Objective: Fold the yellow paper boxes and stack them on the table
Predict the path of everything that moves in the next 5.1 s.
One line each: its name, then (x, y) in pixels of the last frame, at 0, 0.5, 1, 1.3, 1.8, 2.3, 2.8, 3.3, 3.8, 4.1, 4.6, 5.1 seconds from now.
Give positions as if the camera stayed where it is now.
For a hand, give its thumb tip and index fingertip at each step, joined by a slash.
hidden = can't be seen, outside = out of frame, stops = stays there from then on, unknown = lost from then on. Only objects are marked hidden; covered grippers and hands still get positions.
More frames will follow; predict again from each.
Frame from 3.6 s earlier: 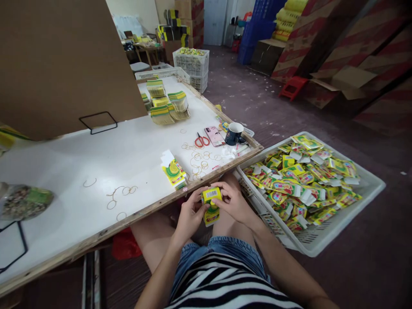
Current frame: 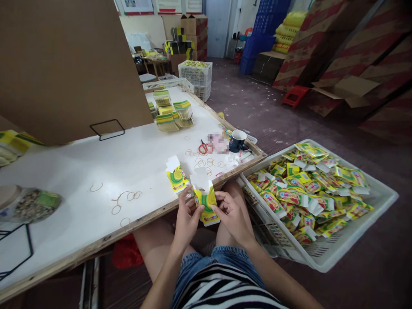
yellow paper box: (206, 202) (212, 216) (214, 214) (213, 212) (215, 212) (216, 212) (222, 212) hidden hidden hidden hidden hidden
yellow paper box: (177, 176) (177, 176) (177, 176) (177, 176) (177, 176) (177, 176) (177, 176) (177, 177) (177, 176) (210, 187) (204, 204) (206, 204)
left hand: (205, 205)/(192, 187) (210, 216)/(206, 199) (212, 215)/(203, 197) (212, 212)/(208, 198) (214, 212)/(210, 196) (216, 212)/(212, 196) (223, 213)/(218, 197) (184, 191)/(180, 178) (178, 186)/(180, 186) (199, 206)/(207, 202) (198, 207)/(210, 199) (204, 203)/(207, 201)
right hand: (213, 205)/(213, 195) (217, 205)/(215, 195) (218, 199)/(215, 195) (225, 195)/(216, 198) (216, 204)/(217, 194) (218, 206)/(218, 195) (223, 204)/(221, 198) (259, 186)/(260, 180) (217, 202)/(214, 200) (221, 193)/(212, 195) (214, 206)/(213, 202) (211, 208)/(212, 209)

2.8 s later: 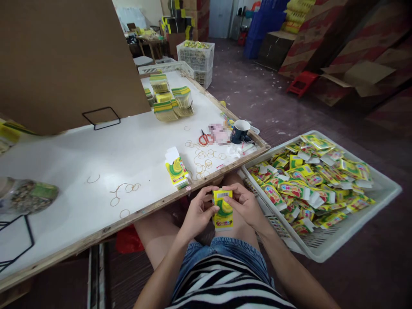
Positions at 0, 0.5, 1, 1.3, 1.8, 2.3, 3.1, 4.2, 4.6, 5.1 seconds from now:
yellow paper box: (176, 168) (175, 170) (175, 169) (210, 182) (204, 200) (206, 199) (217, 216) (217, 207) (239, 178) hidden
left hand: (224, 208)/(219, 191) (184, 184)/(179, 170) (176, 179)/(179, 179) (199, 200)/(207, 196) (198, 202)/(210, 193) (204, 197)/(207, 194) (215, 216)/(209, 201) (215, 207)/(209, 189) (210, 196)/(212, 183) (178, 183)/(178, 177)
right hand: (224, 198)/(222, 192) (262, 181)/(263, 174) (217, 196)/(214, 193) (222, 188)/(212, 189) (214, 201)/(214, 196) (211, 203)/(213, 203) (219, 199)/(218, 203) (215, 199)/(214, 185) (245, 178)/(241, 177) (196, 225)/(186, 202)

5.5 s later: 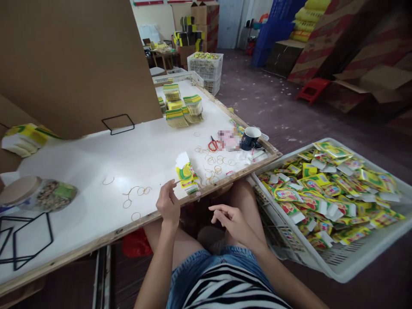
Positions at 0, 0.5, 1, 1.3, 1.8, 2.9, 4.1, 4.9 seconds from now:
yellow paper box: (186, 173) (223, 199) (220, 208) (219, 206) (221, 204) (226, 218) (223, 213) hidden
left hand: (170, 189)/(174, 182) (205, 211)/(209, 201) (219, 210)/(224, 196) (219, 205)/(221, 196) (225, 207)/(221, 200) (225, 219)/(215, 191) (223, 210)/(220, 194) (187, 182)/(174, 174)
right hand: (214, 211)/(208, 210) (230, 199)/(227, 197) (225, 208)/(224, 202) (224, 208)/(224, 201) (226, 204)/(230, 204) (233, 202)/(231, 186) (227, 204)/(224, 194) (262, 189)/(262, 184)

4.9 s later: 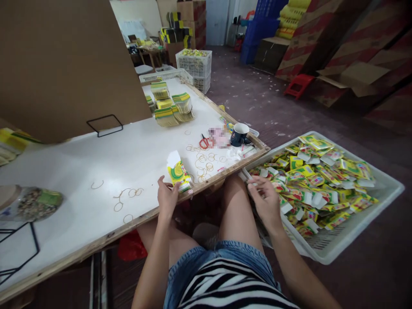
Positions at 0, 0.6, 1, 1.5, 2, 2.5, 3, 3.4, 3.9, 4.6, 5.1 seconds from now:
yellow paper box: (177, 171) (168, 170) (161, 174) (201, 187) (200, 199) (202, 197) (204, 193) (208, 198) (211, 210) stops
left hand: (178, 182)/(165, 175) (170, 183)/(167, 181) (164, 187)/(160, 185) (198, 201)/(198, 198) (196, 201)/(205, 193) (201, 197)/(205, 193) (205, 197)/(191, 184) (206, 199)/(196, 182) (210, 210)/(204, 195) (210, 206)/(207, 190) (212, 207)/(207, 190)
right hand: (250, 183)/(251, 179) (207, 202)/(197, 212) (205, 201)/(192, 209) (208, 195)/(208, 195) (208, 202)/(209, 199) (206, 202)/(207, 199) (208, 198)/(212, 200) (212, 197)/(214, 181) (216, 194)/(213, 194) (218, 197)/(212, 191) (213, 200)/(212, 190)

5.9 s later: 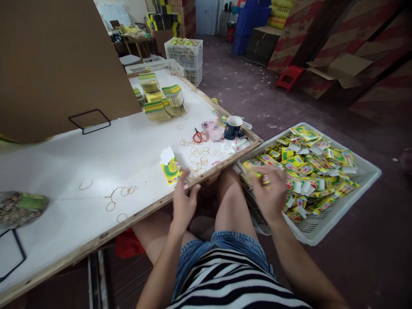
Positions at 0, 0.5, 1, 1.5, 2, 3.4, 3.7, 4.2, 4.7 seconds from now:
yellow paper box: (171, 168) (164, 169) (215, 187) (205, 201) (208, 202) (213, 206) (215, 202) (240, 177) hidden
left hand: (197, 185)/(190, 173) (168, 180)/(164, 175) (212, 206)/(215, 196) (203, 197)/(206, 196) (207, 203)/(199, 184) (212, 204)/(208, 188) (213, 203)/(208, 187) (213, 191)/(207, 175) (171, 175)/(163, 169)
right hand: (250, 175)/(250, 171) (229, 184)/(225, 183) (214, 194)/(215, 183) (211, 194)/(211, 187) (213, 195)/(212, 182) (216, 198)/(214, 187) (216, 196)/(214, 185) (245, 177)/(242, 174) (223, 185)/(220, 183)

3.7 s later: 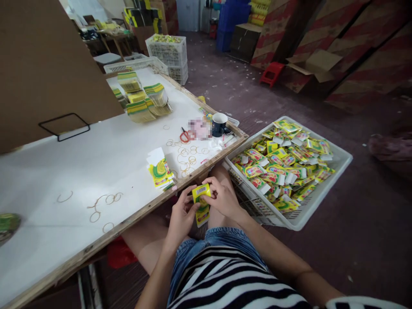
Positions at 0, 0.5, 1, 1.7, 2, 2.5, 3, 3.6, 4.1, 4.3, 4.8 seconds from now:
yellow paper box: (202, 203) (224, 176) hidden hidden hidden hidden hidden hidden hidden hidden hidden
yellow paper box: (160, 170) (160, 170) (157, 167) (199, 183) (202, 201) (200, 194) (207, 212) (204, 203) (205, 207) (209, 209) hidden
left hand: (201, 203)/(196, 188) (200, 192)/(193, 176) (158, 178)/(150, 174) (197, 201)/(199, 193) (198, 201)/(208, 192) (198, 195)/(199, 190) (203, 212)/(197, 198) (203, 204)/(200, 189) (202, 204)/(198, 188) (209, 208)/(205, 192) (162, 183)/(151, 179)
right hand: (204, 196)/(202, 185) (230, 175)/(227, 172) (211, 185)/(207, 183) (202, 190)/(203, 174) (199, 193)/(203, 183) (205, 188)/(206, 191) (208, 193)/(204, 197) (205, 197)/(202, 186) (206, 194)/(202, 188) (208, 192)/(204, 190) (242, 172)/(239, 172)

